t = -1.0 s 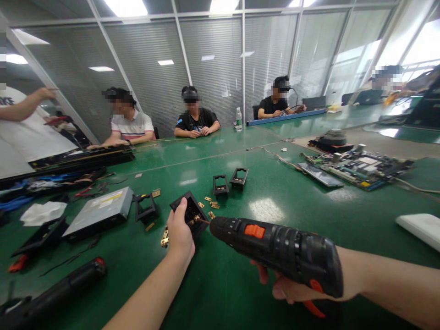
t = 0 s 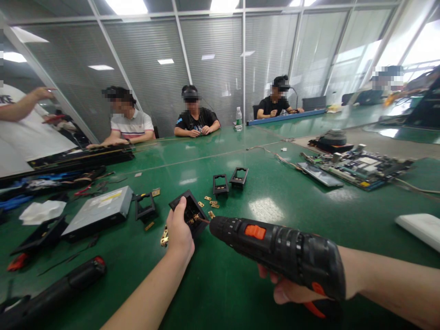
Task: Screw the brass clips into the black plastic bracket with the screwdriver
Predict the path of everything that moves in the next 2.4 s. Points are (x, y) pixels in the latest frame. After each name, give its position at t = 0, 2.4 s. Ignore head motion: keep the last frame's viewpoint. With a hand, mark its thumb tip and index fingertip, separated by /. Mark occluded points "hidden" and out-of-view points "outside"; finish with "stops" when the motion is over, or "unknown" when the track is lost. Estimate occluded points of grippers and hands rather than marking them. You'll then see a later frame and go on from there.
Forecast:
right hand: (280, 309)/(283, 291) (281, 308)/(291, 294)

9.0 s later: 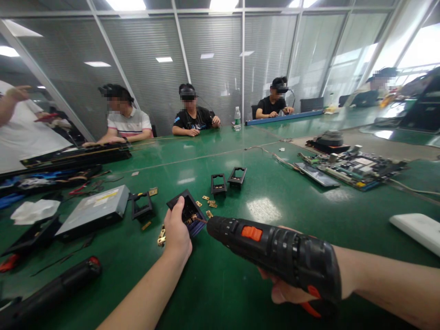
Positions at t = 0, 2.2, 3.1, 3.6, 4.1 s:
right hand: (277, 308)/(289, 293) (276, 309)/(295, 294) (281, 311)/(295, 300) unknown

